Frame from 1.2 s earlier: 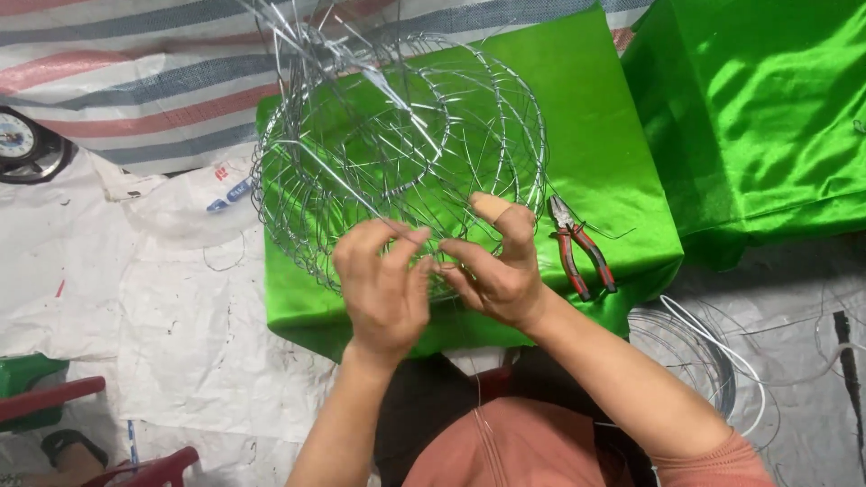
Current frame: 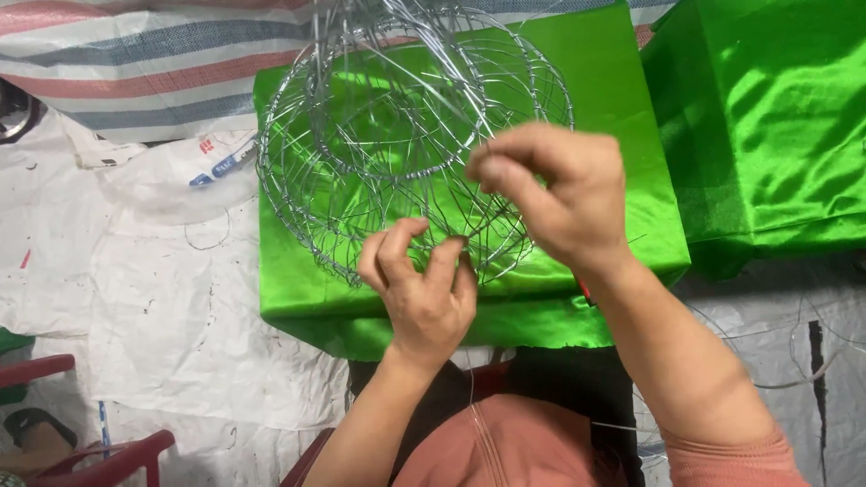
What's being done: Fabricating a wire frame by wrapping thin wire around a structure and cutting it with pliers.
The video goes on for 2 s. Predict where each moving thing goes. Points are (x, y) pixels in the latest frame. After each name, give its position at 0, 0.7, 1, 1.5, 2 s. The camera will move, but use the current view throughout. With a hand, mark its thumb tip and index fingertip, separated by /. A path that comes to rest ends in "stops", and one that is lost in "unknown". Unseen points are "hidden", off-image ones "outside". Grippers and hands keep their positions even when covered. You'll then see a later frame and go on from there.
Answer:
silver wire frame: (413, 142) (424, 134) (382, 93) (371, 101) (371, 101)
red and black pliers: hidden hidden hidden (580, 236) (528, 231)
left hand: (458, 246)/(457, 250) (321, 141)/(286, 128) (243, 77)/(213, 69) (268, 152)/(225, 116) (226, 347)/(195, 332)
right hand: (479, 159)/(472, 156) (576, 142)/(583, 119) (517, 92)/(543, 65) (568, 245)/(592, 237) (522, 248)/(540, 209)

